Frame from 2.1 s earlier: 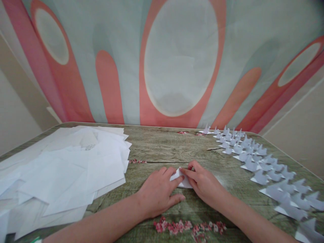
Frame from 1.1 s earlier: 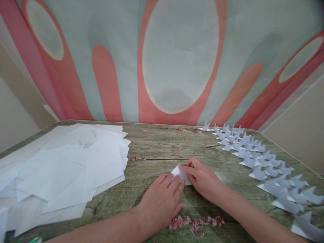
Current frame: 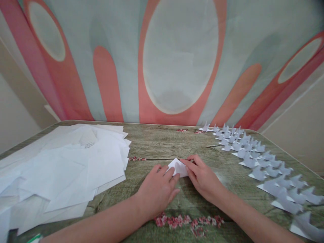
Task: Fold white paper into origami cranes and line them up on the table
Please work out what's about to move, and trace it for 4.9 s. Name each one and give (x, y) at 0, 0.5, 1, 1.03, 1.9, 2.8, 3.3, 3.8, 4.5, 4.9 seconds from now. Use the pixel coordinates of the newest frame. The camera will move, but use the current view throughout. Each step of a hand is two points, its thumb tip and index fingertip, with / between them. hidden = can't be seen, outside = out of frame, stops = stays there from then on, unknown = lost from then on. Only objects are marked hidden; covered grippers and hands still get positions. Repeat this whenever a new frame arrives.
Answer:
left hand: (180, 190)/(181, 177) (179, 188)/(178, 174) (180, 189)/(177, 174) (180, 189)/(177, 174) (179, 190)/(177, 173) (168, 186)/(163, 179) (165, 187)/(160, 182) (166, 182)/(163, 178) (167, 176)/(170, 164) (170, 176)/(174, 164)
right hand: (190, 170)/(181, 162) (185, 179)/(179, 174) (185, 181)/(179, 175) (185, 180)/(180, 175) (195, 177)/(189, 172) (187, 181)/(182, 174) (199, 182)/(197, 186) (185, 173)/(182, 160) (187, 173)/(185, 161) (185, 175)/(182, 174)

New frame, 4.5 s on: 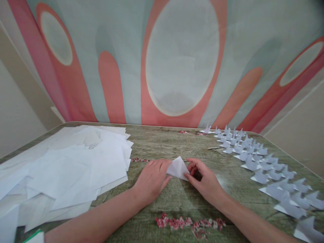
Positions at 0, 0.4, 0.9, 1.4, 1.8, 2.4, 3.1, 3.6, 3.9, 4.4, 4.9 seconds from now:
left hand: (169, 177)/(171, 166) (171, 177)/(175, 166) (165, 179)/(173, 181) (172, 184)/(176, 177) (172, 176)/(175, 177) (169, 166)/(163, 175) (184, 197)/(183, 175) (186, 209)/(183, 174) unknown
right hand: (188, 174)/(187, 162) (187, 177)/(183, 176) (193, 172)/(181, 171) (192, 172)/(181, 168) (190, 173)/(182, 172) (186, 165)/(193, 175) (184, 166)/(187, 173) (184, 167)/(181, 164) (183, 164)/(182, 164) (182, 167)/(181, 165) (182, 175)/(180, 165)

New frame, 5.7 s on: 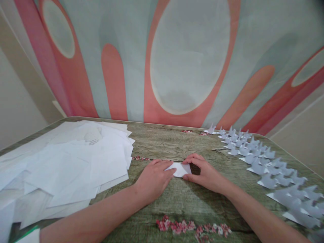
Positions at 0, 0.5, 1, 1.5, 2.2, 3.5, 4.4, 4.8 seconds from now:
left hand: (173, 176)/(178, 172) (170, 171)/(175, 167) (174, 177)/(175, 167) (175, 179)/(175, 167) (175, 178)/(175, 166) (169, 175)/(168, 155) (174, 179)/(179, 164) (170, 164)/(174, 161)
right hand: (185, 177)/(184, 166) (185, 173)/(176, 169) (183, 179)/(175, 172) (188, 177)/(182, 174) (187, 176)/(177, 170) (184, 173)/(180, 171) (182, 175)/(177, 164) (183, 174)/(178, 165)

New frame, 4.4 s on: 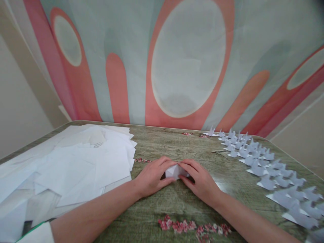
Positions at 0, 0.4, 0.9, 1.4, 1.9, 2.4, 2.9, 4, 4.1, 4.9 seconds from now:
folded white origami paper: (175, 171) (176, 173) (176, 179) (173, 175) (174, 168) (176, 165) (176, 162) (175, 165) (175, 165) (174, 168)
left hand: (175, 180)/(180, 165) (171, 165)/(175, 162) (170, 173)/(175, 164) (167, 170)/(173, 162) (163, 164)/(170, 165) (164, 168)/(170, 167) (171, 175)/(174, 167) (167, 164)/(168, 156) (167, 164)/(168, 156) (171, 179)/(180, 172)
right hand: (183, 176)/(178, 166) (183, 175)/(178, 166) (185, 177)/(176, 167) (182, 184)/(174, 170) (186, 175)/(180, 173) (190, 173)/(179, 168) (188, 171)/(180, 169) (187, 165)/(190, 171) (186, 164)/(189, 170) (186, 166)/(188, 165)

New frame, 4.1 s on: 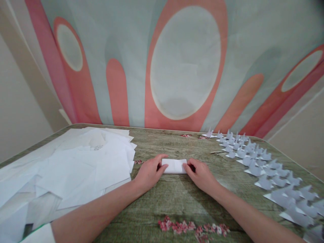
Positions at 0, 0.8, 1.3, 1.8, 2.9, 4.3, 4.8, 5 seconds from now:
left hand: (166, 166)/(167, 158) (171, 180)/(179, 174) (170, 179)/(179, 175) (170, 179)/(178, 177) (167, 176)/(169, 175) (172, 179)/(174, 170) (172, 179)/(171, 171) (172, 179)/(171, 172)
right hand: (186, 165)/(188, 171) (185, 167)/(187, 166) (180, 176)/(178, 164) (179, 177)/(179, 166) (178, 176)/(177, 165) (180, 178)/(179, 169) stops

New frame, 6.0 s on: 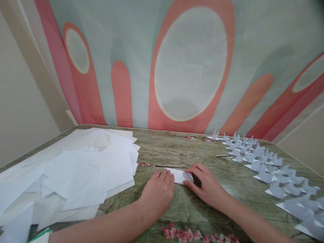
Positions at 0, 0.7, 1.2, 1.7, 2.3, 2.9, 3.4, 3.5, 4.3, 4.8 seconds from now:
right hand: (187, 182)/(186, 176) (188, 183)/(188, 175) (187, 184)/(190, 177) (187, 183)/(190, 175) (181, 182)/(178, 170) (181, 181)/(178, 170) (186, 180)/(180, 176) (186, 180)/(180, 176) (188, 184)/(179, 178) (189, 184)/(179, 179)

